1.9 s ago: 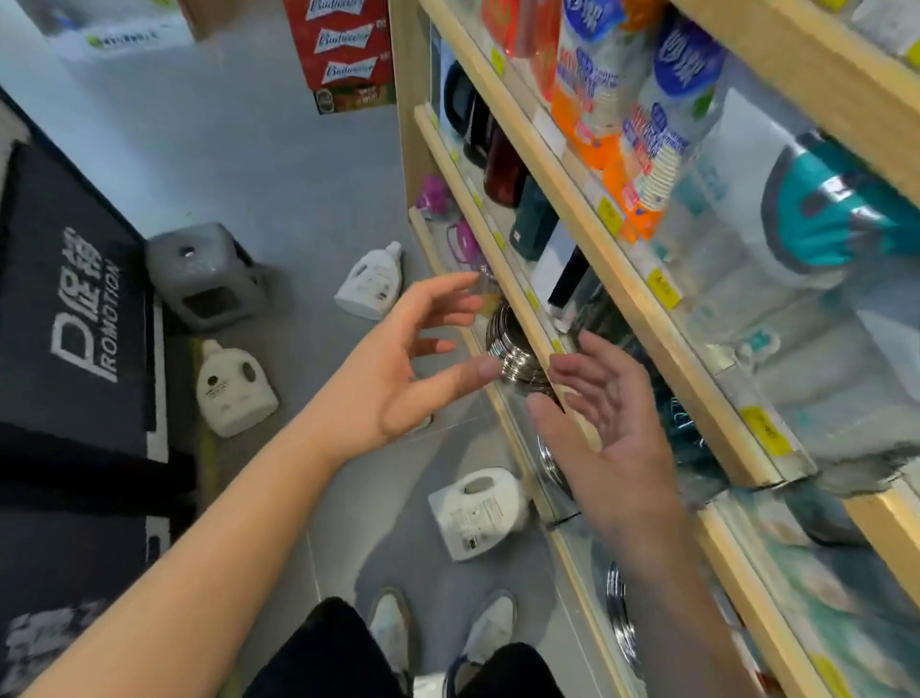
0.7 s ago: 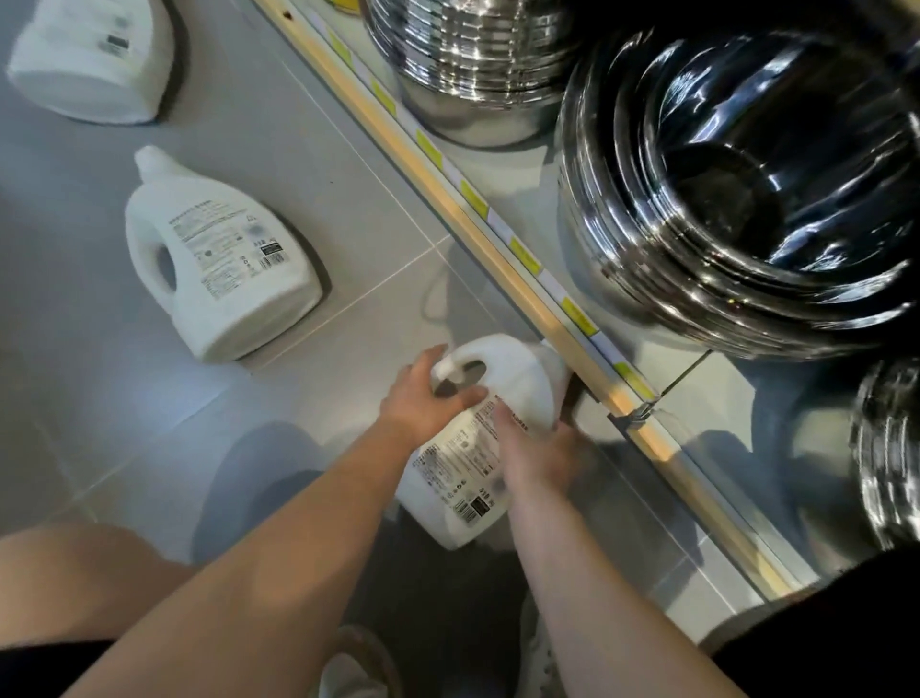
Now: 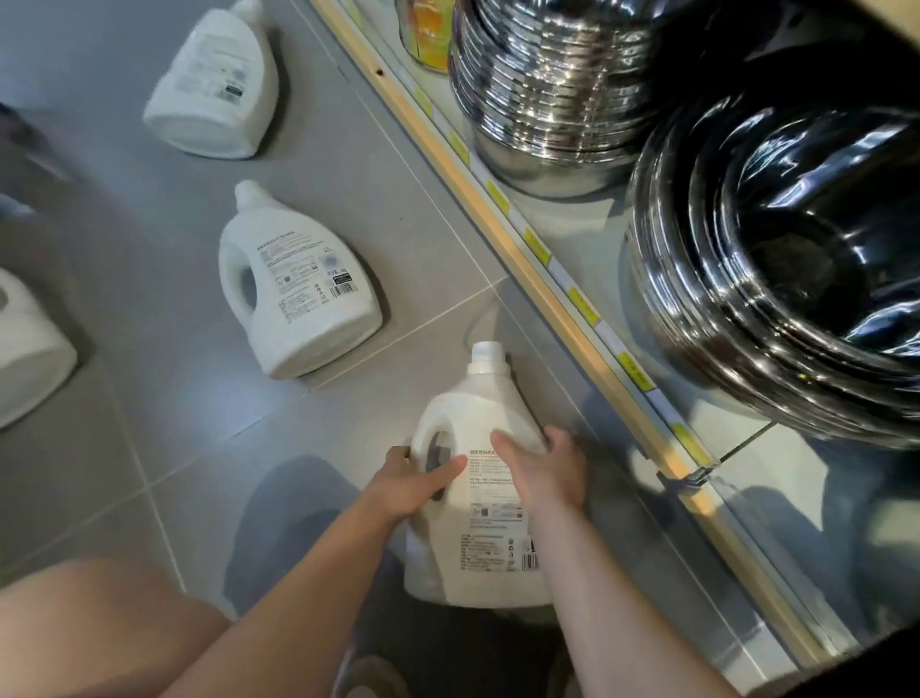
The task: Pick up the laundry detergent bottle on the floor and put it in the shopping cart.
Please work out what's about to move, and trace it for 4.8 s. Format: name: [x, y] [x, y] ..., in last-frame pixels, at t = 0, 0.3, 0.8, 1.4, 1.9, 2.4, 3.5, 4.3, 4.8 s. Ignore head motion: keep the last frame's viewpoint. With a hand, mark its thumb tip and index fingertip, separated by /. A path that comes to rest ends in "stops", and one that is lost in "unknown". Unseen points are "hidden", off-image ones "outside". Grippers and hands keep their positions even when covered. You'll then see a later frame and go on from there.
white laundry detergent bottle: [479, 492] [483, 492] [468, 454] [446, 351] [437, 376] [430, 374] hidden hidden hidden
left hand: [464, 452]/[420, 444] [464, 414]/[427, 411] [461, 406]/[418, 383] [434, 393]/[387, 312] [441, 438]/[414, 325] [435, 434]/[402, 335] unknown
right hand: [492, 434]/[539, 427] [479, 427]/[532, 445] [476, 415]/[512, 415] [465, 388]/[510, 317] [434, 442]/[463, 317] [421, 435]/[459, 327] unknown

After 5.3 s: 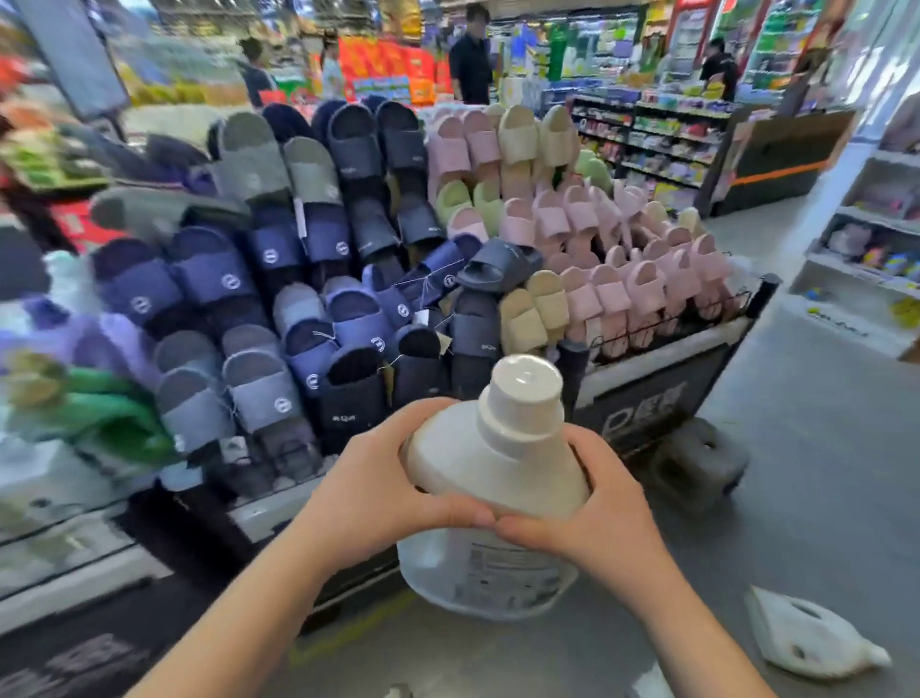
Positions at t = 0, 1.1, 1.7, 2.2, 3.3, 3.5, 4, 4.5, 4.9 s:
white laundry detergent bottle: [493, 492] outside hidden hidden hidden hidden hidden hidden hidden
left hand: [494, 526]/[479, 414] outside unknown
right hand: [495, 539]/[531, 430] outside unknown

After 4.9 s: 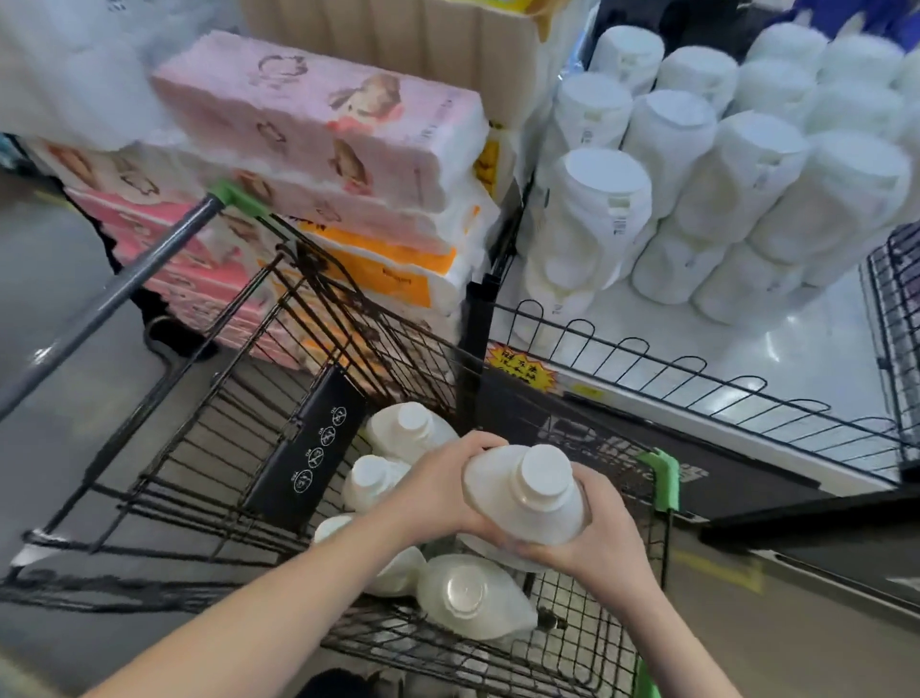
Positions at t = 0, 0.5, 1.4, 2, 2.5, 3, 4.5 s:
white laundry detergent bottle: [523, 501] [498, 509] [498, 527] stops
black wire shopping cart with green corners: [374, 475] [374, 475] [374, 475] [374, 475] [374, 475] [356, 479] [508, 561]
left hand: [516, 543]/[510, 450] [486, 543]/[493, 469] [489, 543]/[489, 476] [494, 538]/[494, 456] [407, 604]/[413, 510] [319, 641]/[324, 594] outside
right hand: [506, 557]/[542, 481] [484, 540]/[515, 488] [506, 552]/[521, 499] [535, 533]/[560, 469] [502, 626]/[537, 560] outside/[492, 684] outside

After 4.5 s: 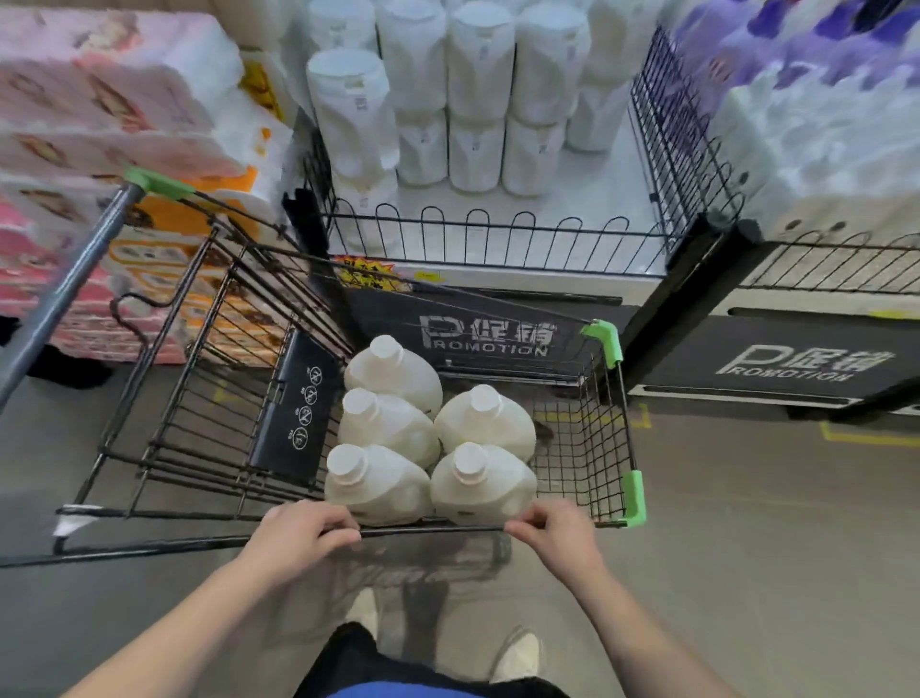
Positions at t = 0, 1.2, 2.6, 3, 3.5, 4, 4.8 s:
black wire shopping cart with green corners: [359, 403] [598, 424] outside outside outside outside hidden
left hand: [359, 530]/[351, 539] [632, 546]/[623, 553] outside outside outside outside outside
right hand: [501, 530]/[517, 535] [765, 552]/[782, 556] outside outside outside outside unknown

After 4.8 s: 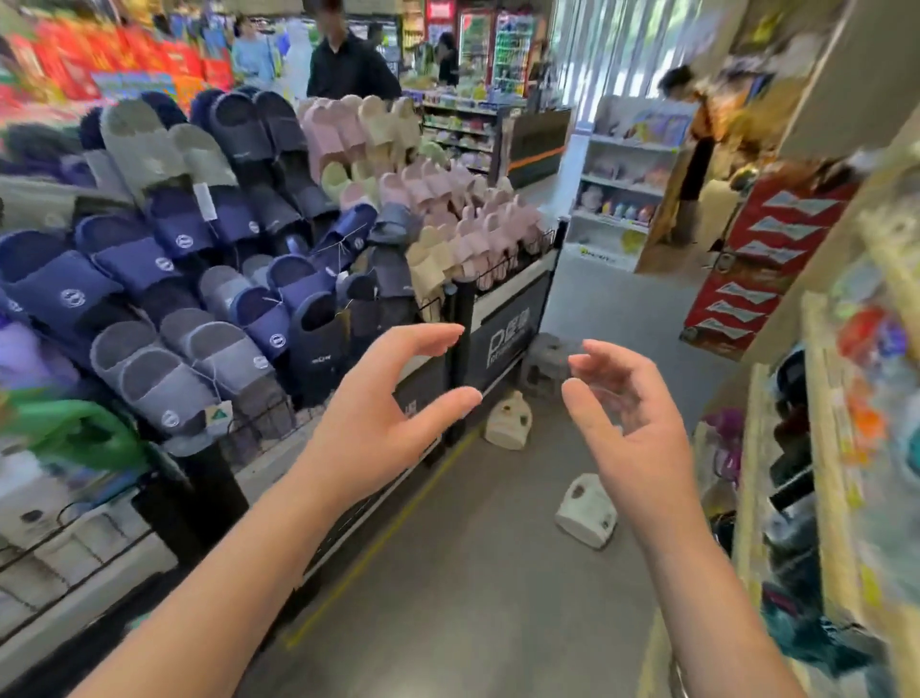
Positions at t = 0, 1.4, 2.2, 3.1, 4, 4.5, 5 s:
white laundry detergent bottle: [588, 511] [588, 511] [588, 511] [589, 509] [600, 466] stops
left hand: [475, 390]/[464, 329] [690, 263]/[686, 258] [623, 415]/[612, 412] [597, 486]/[577, 477] [600, 460]/[587, 441] [593, 468]/[601, 446] [591, 472]/[599, 448]
right hand: [568, 383]/[579, 349] [716, 284]/[729, 275] [640, 420]/[649, 420] [600, 484]/[609, 505] [608, 464]/[623, 467] [599, 477]/[614, 462] [596, 480]/[609, 461]

